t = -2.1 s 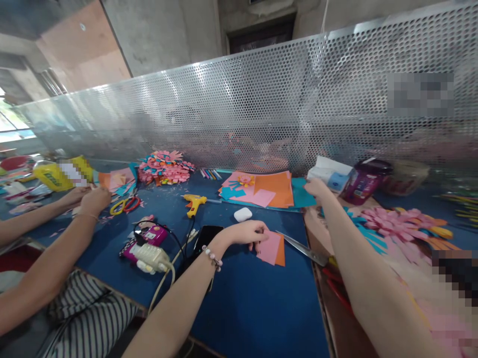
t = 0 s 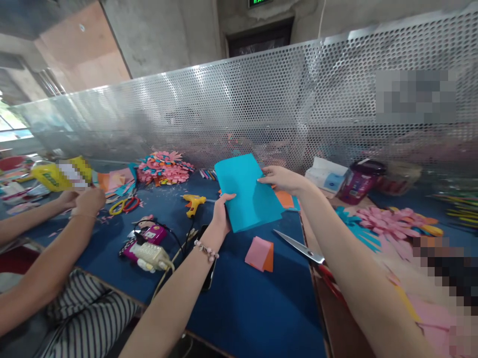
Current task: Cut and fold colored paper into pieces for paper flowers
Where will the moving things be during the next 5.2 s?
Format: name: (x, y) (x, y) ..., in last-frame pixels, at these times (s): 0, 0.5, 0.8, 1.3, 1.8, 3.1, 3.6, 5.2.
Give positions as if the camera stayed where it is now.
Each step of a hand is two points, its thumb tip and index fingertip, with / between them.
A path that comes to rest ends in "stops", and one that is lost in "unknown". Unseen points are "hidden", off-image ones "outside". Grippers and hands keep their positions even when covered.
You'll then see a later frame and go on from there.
turquoise paper sheet: (248, 193) (255, 189) (254, 191) (248, 191) (272, 205) (280, 202) (280, 201) (285, 201)
right hand: (257, 180)/(254, 177) (258, 180)/(259, 167) (258, 181)/(259, 167) (264, 178)/(257, 172) (269, 186)/(268, 186) (294, 176)/(287, 171) (294, 175)/(290, 170) (297, 173)/(295, 168)

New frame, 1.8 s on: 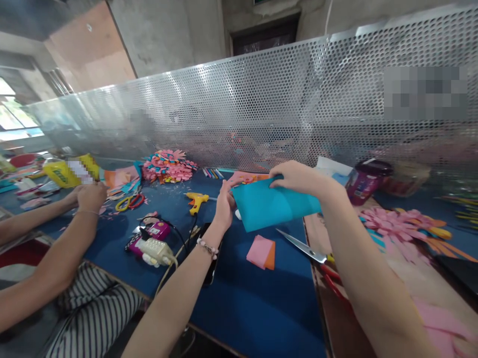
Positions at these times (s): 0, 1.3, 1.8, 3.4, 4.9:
turquoise paper sheet: (273, 204) (282, 201) (282, 200) (287, 200) (280, 209)
left hand: (234, 182)/(242, 178) (245, 192)/(243, 187) (245, 192)/(244, 186) (246, 191)/(245, 186) (254, 203)/(251, 205)
right hand: (271, 185)/(270, 185) (296, 175)/(290, 170) (296, 174)/(292, 169) (299, 172)/(297, 168) (279, 171)/(271, 175)

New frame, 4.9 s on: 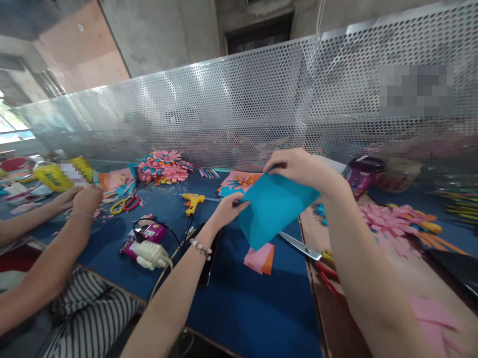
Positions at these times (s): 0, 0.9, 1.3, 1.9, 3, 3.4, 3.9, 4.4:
turquoise paper sheet: (275, 207) (245, 171) (243, 170) (241, 178) (249, 194) stops
left hand: (249, 202)/(246, 204) (230, 185)/(228, 190) (230, 186)/(229, 188) (229, 184)/(227, 184) (241, 193)/(241, 194) (240, 192)/(240, 192) (239, 192)/(239, 188) (238, 191)/(237, 187)
right hand: (273, 169)/(265, 173) (251, 166)/(250, 157) (248, 167)/(249, 158) (245, 173)/(246, 166) (257, 198)/(257, 194) (257, 200)/(257, 193) (257, 201)/(257, 194) (254, 204)/(255, 196)

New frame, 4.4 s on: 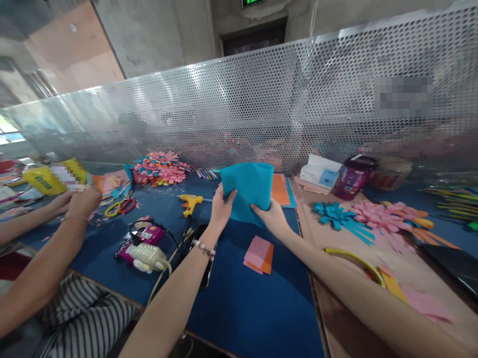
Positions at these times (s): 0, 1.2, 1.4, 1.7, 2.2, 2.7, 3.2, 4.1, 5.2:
turquoise paper sheet: (247, 192) (247, 193) (246, 193) (247, 192) (250, 197) (246, 195) (246, 197) (251, 201) (254, 204)
right hand: (252, 204)/(253, 196) (250, 204)/(251, 197) (250, 204)/(250, 199) (251, 202)/(249, 197) (255, 198)/(254, 192) (259, 200)/(254, 198) (263, 198)/(256, 201) (265, 200)/(259, 198) (278, 184)/(273, 183)

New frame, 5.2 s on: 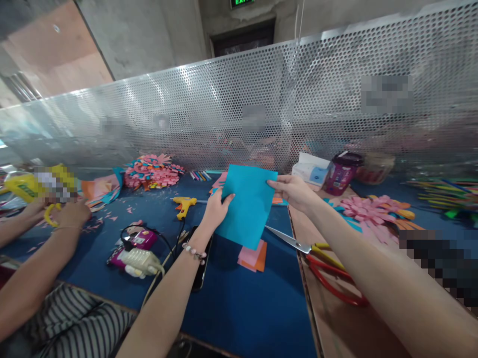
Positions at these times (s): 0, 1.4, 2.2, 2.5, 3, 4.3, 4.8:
turquoise paper sheet: (246, 204) (248, 205) (238, 195) (238, 195) (239, 194) (236, 192) (235, 191)
left hand: (234, 194)/(232, 186) (236, 196)/(237, 186) (225, 190)/(225, 184) (225, 190)/(225, 185) (227, 190)/(226, 184) (223, 188)/(222, 183) (222, 188)/(220, 184)
right hand: (268, 183)/(264, 182) (275, 171)/(275, 179) (258, 197)/(250, 200) (257, 198)/(248, 199) (256, 197)/(250, 198) (257, 201)/(253, 206) (257, 203)/(251, 207)

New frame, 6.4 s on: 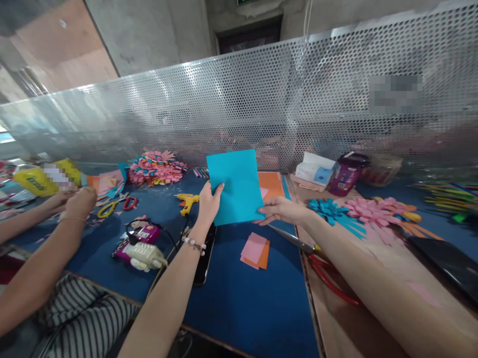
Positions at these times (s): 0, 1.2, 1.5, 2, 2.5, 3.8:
turquoise paper sheet: (236, 187) (237, 187) (237, 186) (237, 186) (242, 192) (247, 185)
left hand: (223, 184)/(221, 180) (225, 185)/(223, 180) (222, 183)/(224, 182) (219, 182)/(221, 182) (226, 184)/(228, 183) (243, 196)/(237, 198)
right hand: (262, 212)/(255, 213) (265, 222)/(263, 224) (266, 204)/(262, 213) (264, 211)/(263, 218) (264, 203)/(258, 211) (248, 194)/(273, 175)

